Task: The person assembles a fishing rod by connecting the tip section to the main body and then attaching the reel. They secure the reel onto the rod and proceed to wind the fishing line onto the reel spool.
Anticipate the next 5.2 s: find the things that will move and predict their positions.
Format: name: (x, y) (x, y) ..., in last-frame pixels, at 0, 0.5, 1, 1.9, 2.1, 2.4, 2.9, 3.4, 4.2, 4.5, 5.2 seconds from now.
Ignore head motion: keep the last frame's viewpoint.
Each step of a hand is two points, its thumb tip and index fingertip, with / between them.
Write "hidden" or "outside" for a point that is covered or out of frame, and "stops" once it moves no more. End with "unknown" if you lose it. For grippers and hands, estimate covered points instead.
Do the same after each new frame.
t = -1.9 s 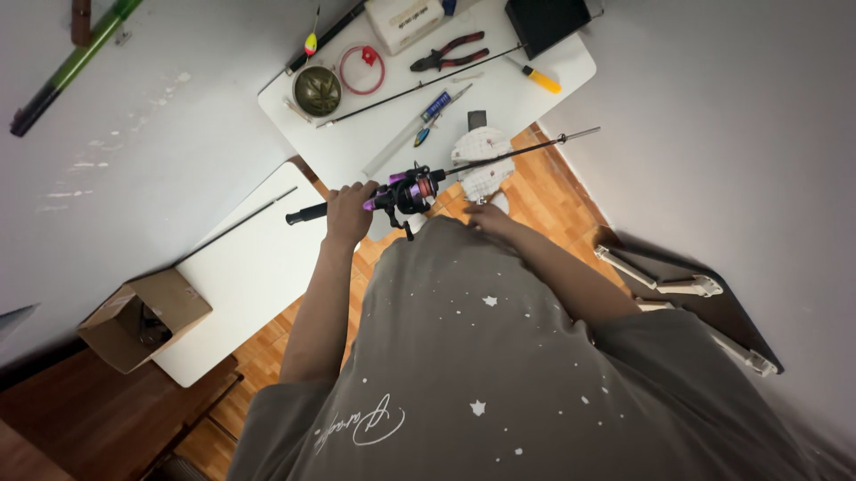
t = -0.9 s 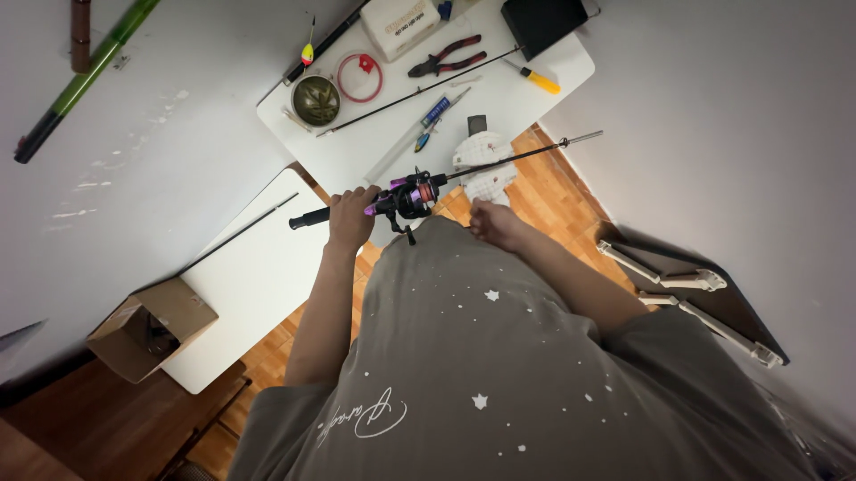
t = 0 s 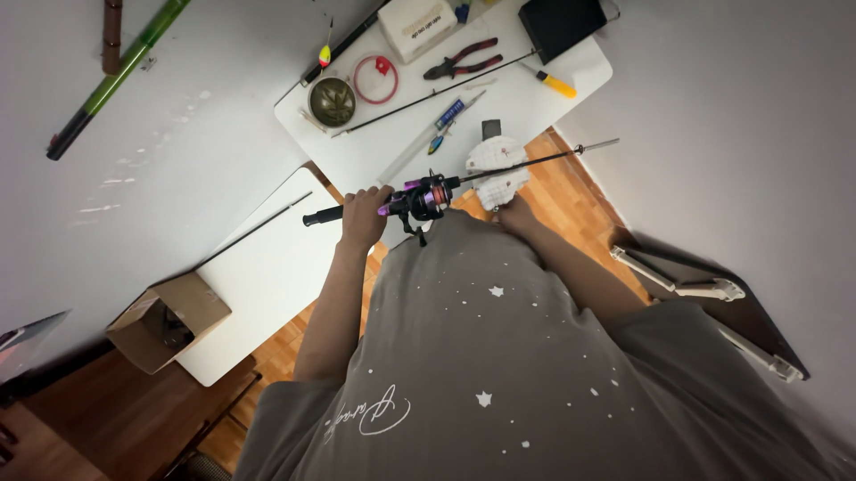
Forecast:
metal vise handle: (496, 214) (483, 214) (475, 229) (504, 211) (489, 213) (471, 219) (508, 207) (477, 206) (473, 219) (503, 212) (474, 214)
right hand: (491, 210)/(495, 207) (478, 206)/(481, 212) (485, 203)/(481, 215) (504, 201)/(506, 210) (480, 213)/(481, 211) (475, 206)/(474, 215) (522, 204)/(524, 217) (475, 226)/(468, 208) (479, 226)/(473, 215) (495, 214)/(507, 209) (481, 211)/(469, 211)

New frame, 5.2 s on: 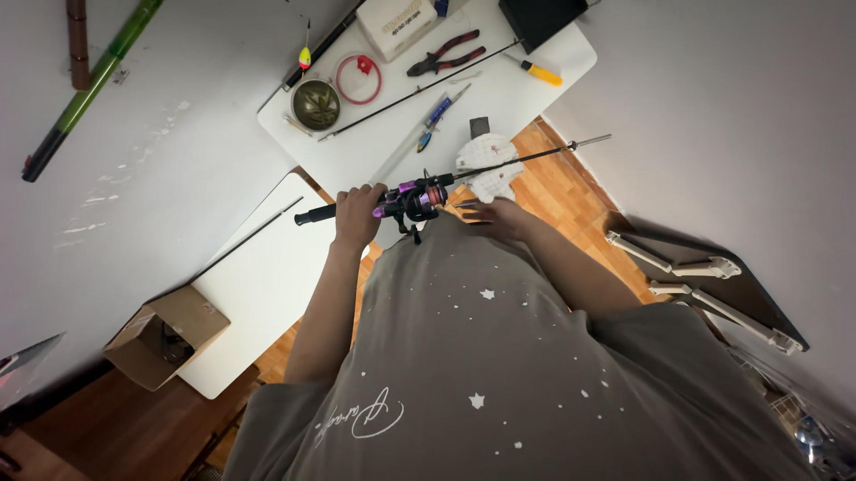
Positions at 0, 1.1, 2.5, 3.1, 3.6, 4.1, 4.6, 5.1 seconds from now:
metal vise handle: (469, 207) (498, 205) (465, 220) (489, 214) (498, 205) (496, 207) (472, 218) (469, 219)
right hand: (476, 204)/(465, 205) (508, 201)/(503, 196) (472, 207)/(473, 212) (489, 204)/(490, 208) (512, 205)/(508, 201) (501, 195)/(501, 203) (479, 207)/(472, 205) (479, 200)/(475, 209)

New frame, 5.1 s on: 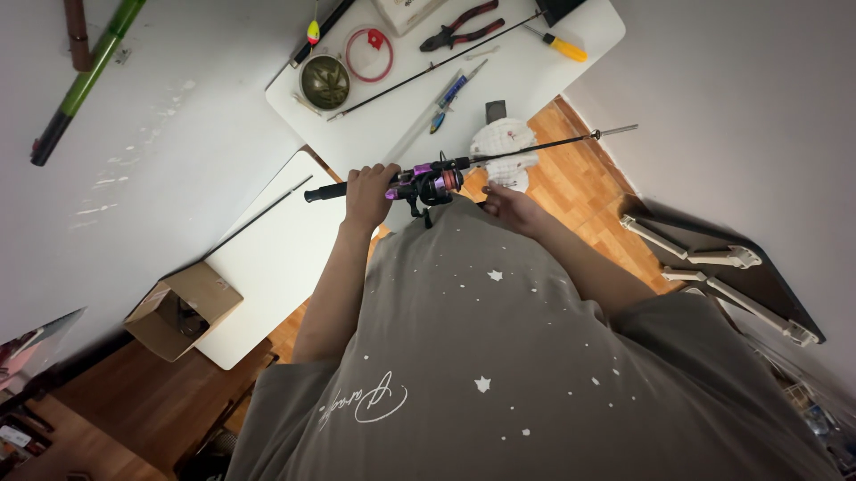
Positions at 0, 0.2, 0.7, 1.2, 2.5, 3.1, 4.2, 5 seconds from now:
metal vise handle: (481, 202) (487, 204) (507, 193) (509, 188) (480, 191) (489, 202) (483, 191) (499, 192)
right hand: (492, 182)/(488, 191) (498, 180)/(508, 193) (511, 186)/(521, 205) (516, 185)/(520, 199) (487, 185)/(477, 193) (498, 194)/(501, 198) (492, 189)/(479, 196) (514, 191)/(522, 194)

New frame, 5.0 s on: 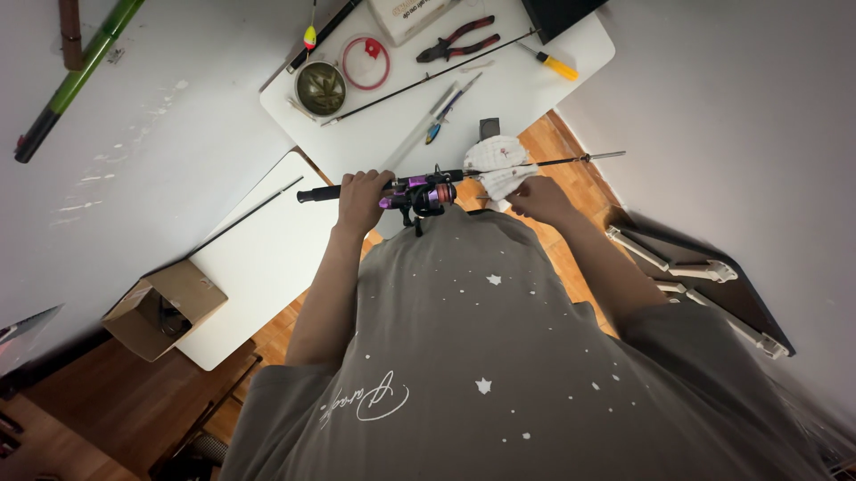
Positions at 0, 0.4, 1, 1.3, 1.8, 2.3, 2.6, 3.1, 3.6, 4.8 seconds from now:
metal vise handle: (492, 199) (503, 200) (478, 205) (475, 205) (480, 215) (491, 196) (505, 199) (491, 200) (479, 201) (480, 199)
right hand: (508, 198)/(515, 201) (506, 194)/(508, 196) (476, 192)/(478, 199) (479, 196)/(475, 204) (487, 202)/(494, 216) (507, 196)/(508, 199) (507, 192)/(508, 193) (494, 197)/(492, 193) (478, 195)/(478, 204) (501, 195)/(491, 206)

